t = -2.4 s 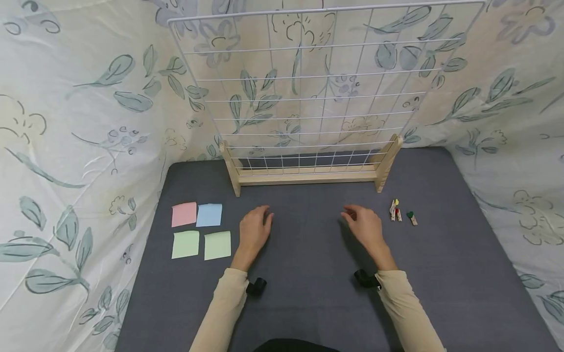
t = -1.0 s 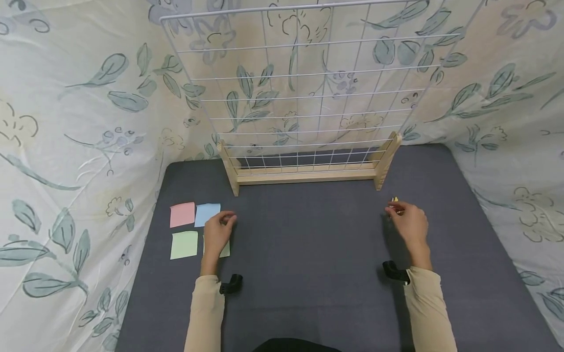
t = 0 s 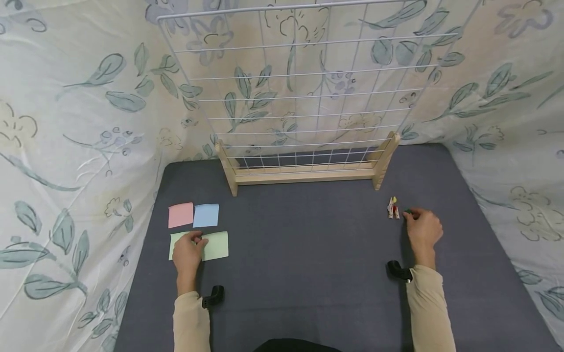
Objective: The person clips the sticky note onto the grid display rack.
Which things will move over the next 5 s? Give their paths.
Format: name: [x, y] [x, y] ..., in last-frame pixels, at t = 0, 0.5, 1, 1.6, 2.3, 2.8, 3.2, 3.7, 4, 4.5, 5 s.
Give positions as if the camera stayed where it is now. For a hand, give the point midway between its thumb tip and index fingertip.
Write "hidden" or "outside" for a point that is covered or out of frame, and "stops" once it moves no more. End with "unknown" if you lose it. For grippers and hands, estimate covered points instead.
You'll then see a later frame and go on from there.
light green sticky note: [216, 245] [218, 245] [228, 232] [236, 214] [244, 200] [246, 190] [241, 184] [241, 170] [239, 161] [235, 150] [230, 136]
wooden clip with green heart: [408, 214] [410, 208] [394, 194] [367, 184] [343, 174] [332, 165] [319, 157] [305, 149] [299, 143] [287, 124] [272, 114]
left hand: [204, 237] [206, 238] [215, 226] [224, 205] [232, 191] [232, 180] [227, 170] [226, 156] [225, 145] [221, 131] [215, 118]
right hand: [413, 211] [414, 204] [398, 190] [369, 182] [344, 171] [331, 162] [319, 156] [306, 146] [300, 138] [289, 118] [272, 109]

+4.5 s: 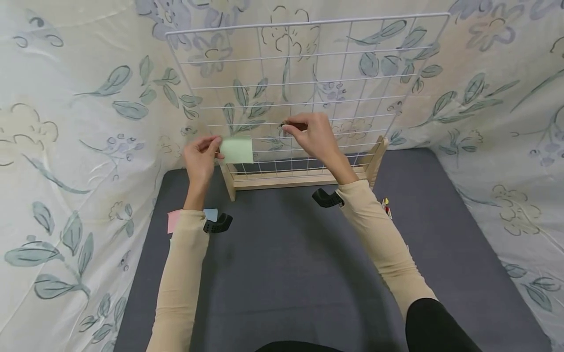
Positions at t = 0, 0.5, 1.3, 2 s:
light green sticky note: [237, 151] [234, 138] [227, 110] [222, 82]
wooden clip with green heart: [283, 128] [270, 119] [256, 86] [231, 39]
left hand: [222, 136] [216, 123] [209, 94] [200, 65]
right hand: [285, 123] [269, 115] [256, 81] [229, 30]

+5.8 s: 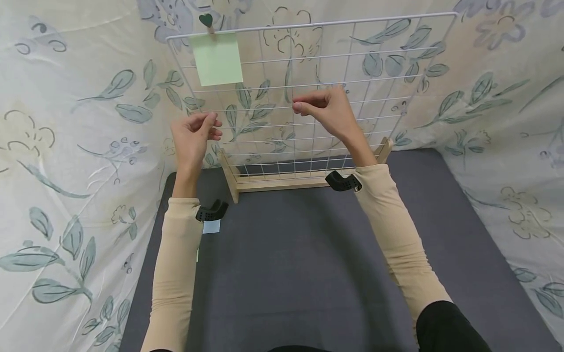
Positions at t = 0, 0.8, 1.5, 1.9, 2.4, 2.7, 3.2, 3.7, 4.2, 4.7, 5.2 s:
light green sticky note: [192, 249] [192, 249] [192, 249] [192, 249] [192, 249] [192, 249] [192, 249] [192, 249] [189, 248] [189, 246] [196, 237]
left hand: [218, 113] [224, 160] [216, 177] [212, 191] [201, 208] [193, 216] [178, 225] [170, 236] [173, 242] stops
right hand: [297, 102] [322, 131] [341, 156] [349, 172] [364, 189] [376, 193] [397, 201] [397, 209] [396, 210] [401, 209] [404, 209]

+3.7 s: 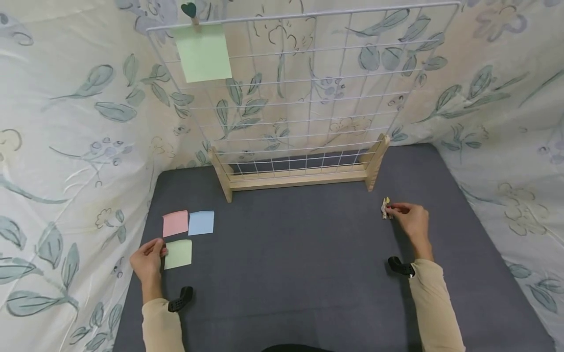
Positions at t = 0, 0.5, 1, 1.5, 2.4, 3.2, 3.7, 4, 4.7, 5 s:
light green sticky note: [178, 254] [178, 254] [178, 253] [185, 242] [185, 239] [187, 228] [191, 227] [197, 221] [211, 212] [219, 213]
wooden clip with red heart: [389, 211] [389, 209] [394, 209] [397, 210] [398, 209] [397, 200] [393, 193] [385, 190] [367, 183] [361, 181]
left hand: [160, 240] [163, 245] [165, 245] [167, 245] [168, 240] [171, 230] [176, 226] [182, 221] [197, 212] [204, 209]
right hand: [394, 208] [392, 209] [398, 208] [401, 207] [401, 208] [401, 200] [395, 193] [387, 190] [368, 184] [362, 180]

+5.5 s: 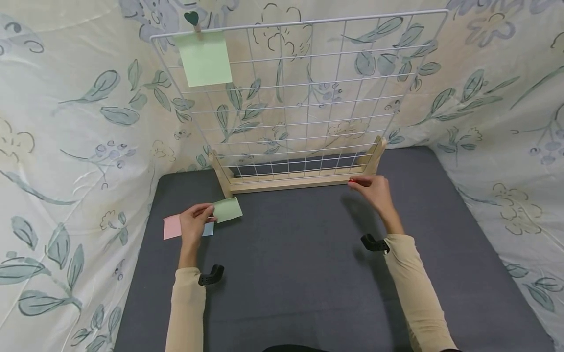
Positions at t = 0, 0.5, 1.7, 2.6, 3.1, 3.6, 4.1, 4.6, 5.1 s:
light green sticky note: [227, 209] [236, 204] [254, 196] [266, 183] [268, 176] [269, 162] [271, 151] [273, 140] [277, 126]
wooden clip with red heart: [351, 181] [341, 178] [323, 174] [318, 164] [316, 157] [317, 149] [316, 138] [311, 126] [307, 105]
left hand: [213, 206] [224, 201] [244, 191] [254, 178] [256, 171] [255, 156] [258, 142] [258, 130] [262, 115]
right hand: [352, 181] [342, 178] [323, 173] [319, 163] [317, 157] [317, 148] [317, 137] [312, 123] [308, 101]

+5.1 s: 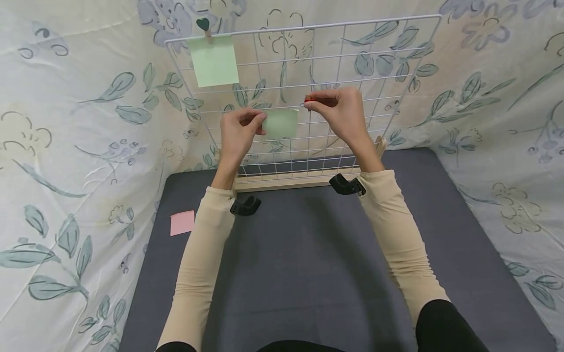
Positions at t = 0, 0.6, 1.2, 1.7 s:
light green sticky note: [280, 123] [285, 106] [281, 86] [278, 76]
wooden clip with red heart: [308, 103] [305, 84] [303, 64] [304, 46]
left hand: [266, 113] [269, 95] [264, 76] [260, 65]
right hand: [309, 99] [306, 79] [302, 58] [303, 40]

